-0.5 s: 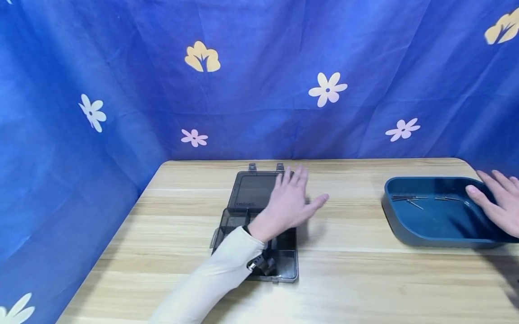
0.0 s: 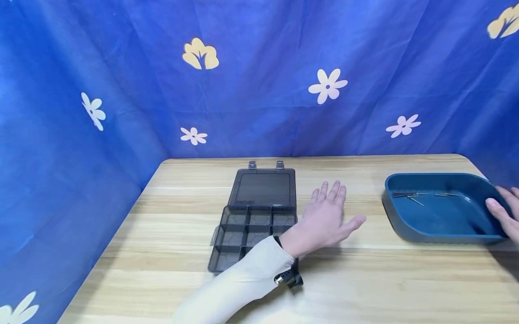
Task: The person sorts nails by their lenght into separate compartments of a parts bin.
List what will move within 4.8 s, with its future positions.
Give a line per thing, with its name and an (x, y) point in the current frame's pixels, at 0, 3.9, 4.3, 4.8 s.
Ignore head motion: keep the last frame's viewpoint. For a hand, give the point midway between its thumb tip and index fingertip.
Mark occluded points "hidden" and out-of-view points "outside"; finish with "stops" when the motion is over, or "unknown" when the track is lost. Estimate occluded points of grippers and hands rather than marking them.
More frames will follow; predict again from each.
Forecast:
blue plastic tray: (446, 208) (414, 210) (405, 212) (389, 214)
left hand: (342, 201) (358, 239) (347, 241) (330, 243)
right hand: (485, 193) (468, 218) (456, 219) (437, 220)

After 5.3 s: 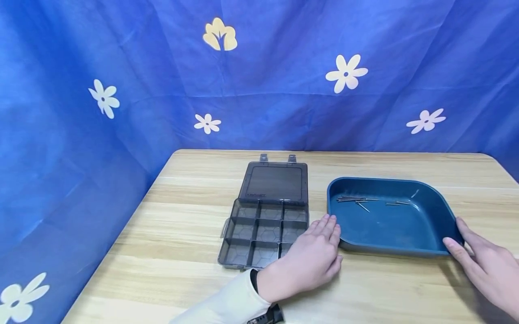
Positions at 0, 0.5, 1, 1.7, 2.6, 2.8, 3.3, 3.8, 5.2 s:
long steel nail: hidden hidden hidden hidden hidden hidden hidden (356, 207) (310, 222)
left hand: (328, 242) (319, 243) (249, 202) (233, 208) (229, 202) unknown
right hand: (442, 227) (437, 232) (404, 209) (347, 211) (333, 206) (335, 212) (353, 219) (356, 210) (310, 227)

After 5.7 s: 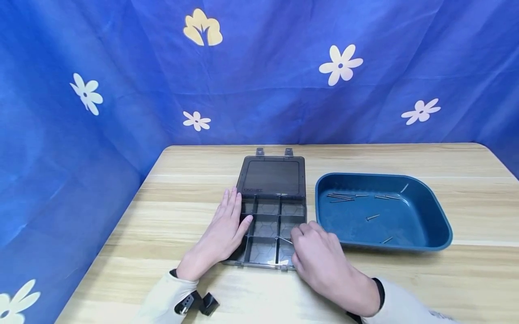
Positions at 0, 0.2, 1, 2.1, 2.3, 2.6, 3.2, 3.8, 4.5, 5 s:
long steel nail: (287, 241) (287, 244) (286, 255) stops
long steel nail: hidden hidden hidden hidden hidden (338, 197) (340, 196) (340, 198) (303, 238) (289, 245)
right hand: (286, 248) (283, 251) (296, 223) (333, 202) (336, 205) (337, 207) (341, 203) (340, 210) (299, 244) (285, 254)

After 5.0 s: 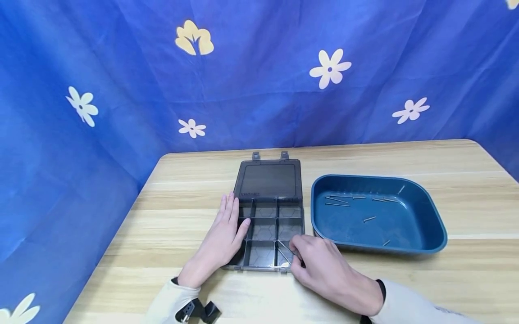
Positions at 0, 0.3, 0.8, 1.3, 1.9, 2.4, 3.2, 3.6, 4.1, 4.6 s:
long steel nail: (287, 248) (287, 249) (287, 257) stops
right hand: (282, 257) (283, 259) (281, 262) (305, 217) (333, 203) (333, 209) (327, 218) (330, 218) (339, 216) (347, 212)

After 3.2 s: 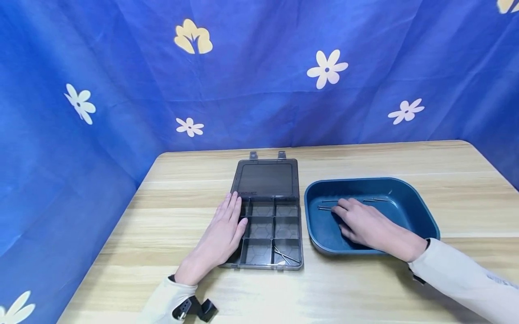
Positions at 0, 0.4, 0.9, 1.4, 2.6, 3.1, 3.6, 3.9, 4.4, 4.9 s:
long steel nail: (328, 209) (329, 208) (333, 210) (335, 209) (343, 204) (338, 204) (332, 205) (324, 205) (295, 226) (284, 244)
right hand: (324, 217) (327, 216) (336, 215) (343, 211) (338, 216) (348, 218) (331, 216) (321, 216) (296, 238) (286, 256)

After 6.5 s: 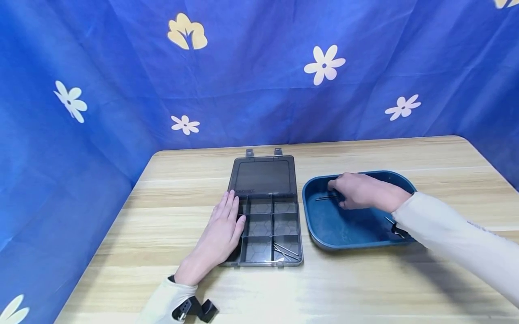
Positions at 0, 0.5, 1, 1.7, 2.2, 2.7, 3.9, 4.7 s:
long steel nail: (326, 198) (330, 195) (331, 199) hidden hidden (333, 202) (285, 247) (287, 246)
right hand: (322, 199) (326, 200) (324, 199) (305, 216) (309, 217) (330, 203) (282, 251) (298, 229)

